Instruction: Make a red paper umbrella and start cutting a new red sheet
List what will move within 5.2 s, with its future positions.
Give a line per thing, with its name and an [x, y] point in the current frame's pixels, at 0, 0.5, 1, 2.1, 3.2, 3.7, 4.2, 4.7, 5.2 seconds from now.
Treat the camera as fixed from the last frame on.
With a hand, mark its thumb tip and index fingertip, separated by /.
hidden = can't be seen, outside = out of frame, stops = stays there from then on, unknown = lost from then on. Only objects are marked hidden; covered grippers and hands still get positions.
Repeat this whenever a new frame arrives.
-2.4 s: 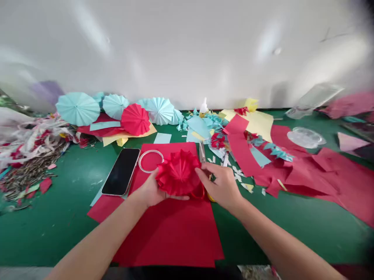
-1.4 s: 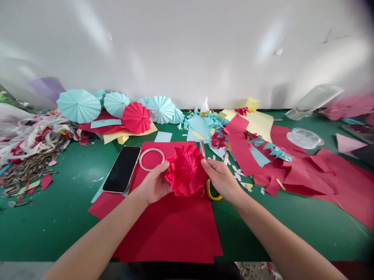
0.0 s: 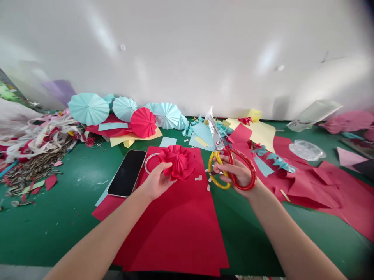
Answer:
scissors with red and yellow handles: [223, 152] [218, 160] [248, 152] [210, 167] [206, 169] [205, 171] [205, 170] [206, 170] [210, 169]
left hand: [173, 162]/[174, 158] [177, 165]/[176, 161] [175, 165]/[176, 160] [180, 170]/[179, 162] [183, 174]/[182, 162] [181, 174]/[179, 164] [181, 175]/[180, 163] [182, 176]/[181, 164] [183, 176]/[182, 166]
right hand: [216, 166]/[216, 163] [210, 168]/[214, 165] [273, 143]/[238, 157] [206, 175]/[213, 162] [203, 176]/[210, 166] [202, 179]/[208, 169] [202, 177]/[210, 170] [203, 176]/[211, 171] [205, 173]/[216, 174]

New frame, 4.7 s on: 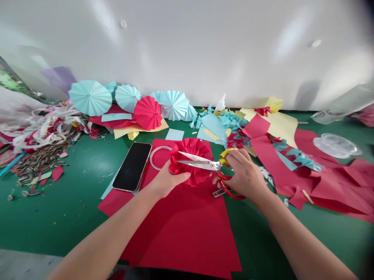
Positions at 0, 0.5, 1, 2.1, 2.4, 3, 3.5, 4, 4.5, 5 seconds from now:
red pleated paper umbrella: [191, 161] [192, 161] [191, 159] [197, 165] [195, 163] [191, 159] [191, 161] [191, 162] [191, 161] [195, 171]
scissors with red and yellow handles: [217, 166] [222, 166] [230, 156] [241, 160] [231, 165] [221, 166] [220, 166] [219, 166] [236, 151] [231, 152]
left hand: [191, 172]/[190, 159] [192, 173]/[191, 162] [191, 170]/[188, 158] [170, 151]/[192, 155] [180, 156]/[189, 156] [179, 153]/[185, 151] [179, 155]/[182, 152] [180, 155]/[183, 155] [178, 155]/[184, 153] [184, 154]/[186, 158]
right hand: [214, 173]/[223, 167] [216, 170]/[229, 171] [223, 160]/[239, 165] [216, 170]/[228, 170] [216, 169]/[229, 171] [213, 172]/[226, 164] [214, 171]/[225, 164] [212, 171]/[227, 169] [224, 156]/[243, 164] [228, 159]/[238, 155]

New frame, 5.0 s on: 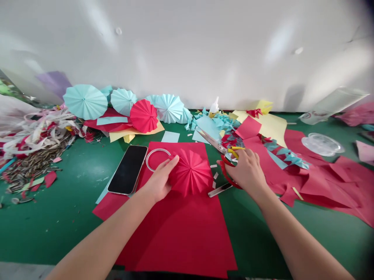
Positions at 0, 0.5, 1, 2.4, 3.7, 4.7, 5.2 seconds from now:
red pleated paper umbrella: [190, 172] [176, 164] stops
scissors with red and yellow handles: [224, 152] [216, 154] [212, 150] stops
thin white tape ring: [158, 160] [158, 160] [159, 160] [166, 151] stops
left hand: [178, 156]/[181, 159] [184, 164]/[183, 161] [170, 165]/[167, 166] [139, 154]/[148, 149] [142, 158]/[134, 141] [186, 219]/[188, 190] [183, 205]/[178, 185]
right hand: [222, 160]/[231, 155] [220, 163]/[220, 154] [206, 182]/[204, 162] [171, 263]/[154, 235] [188, 244]/[174, 219] [195, 223]/[188, 211] [197, 226]/[188, 216]

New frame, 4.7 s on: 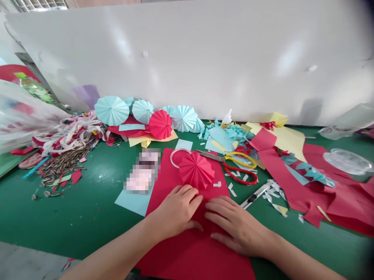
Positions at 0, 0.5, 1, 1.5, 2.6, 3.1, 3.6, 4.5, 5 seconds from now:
left hand: [202, 228]/[204, 199] [198, 213]/[193, 192] [192, 212]/[192, 203] [197, 214]/[195, 197] [204, 218]/[205, 206] [205, 225]/[206, 221] [211, 250]/[202, 222] [211, 241]/[199, 223] [203, 222]/[198, 223]
right hand: [212, 233]/[204, 220] [214, 236]/[204, 225] [204, 220]/[196, 209] [208, 230]/[192, 210] [214, 207]/[203, 202] [211, 205]/[202, 206] [213, 216]/[201, 207] [214, 218]/[201, 207] [216, 218]/[203, 209]

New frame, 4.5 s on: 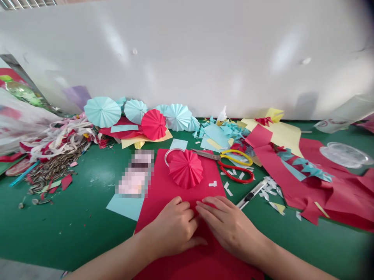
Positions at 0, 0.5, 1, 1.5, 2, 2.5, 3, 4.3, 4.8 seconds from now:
left hand: [205, 244]/[193, 225] [197, 224]/[193, 226] [195, 222]/[192, 227] [195, 221]/[192, 226] [195, 220]/[189, 226] [193, 217]/[190, 225] [195, 219]/[191, 225] stops
right hand: [208, 220]/[195, 208] [210, 220]/[197, 211] [209, 223]/[194, 208] [209, 224]/[194, 209] [208, 225]/[193, 207] [205, 231]/[194, 210] [200, 239]/[194, 208] [201, 237]/[195, 212] [202, 237]/[196, 216]

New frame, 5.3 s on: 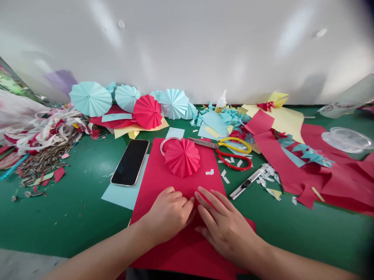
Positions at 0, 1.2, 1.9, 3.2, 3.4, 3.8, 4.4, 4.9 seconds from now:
right hand: [200, 221]/[194, 207] [201, 220]/[196, 209] [202, 219]/[199, 215] [198, 222]/[194, 208] [199, 224]/[195, 210] [198, 227]/[192, 204] [200, 226]/[195, 209] [201, 223]/[194, 205]

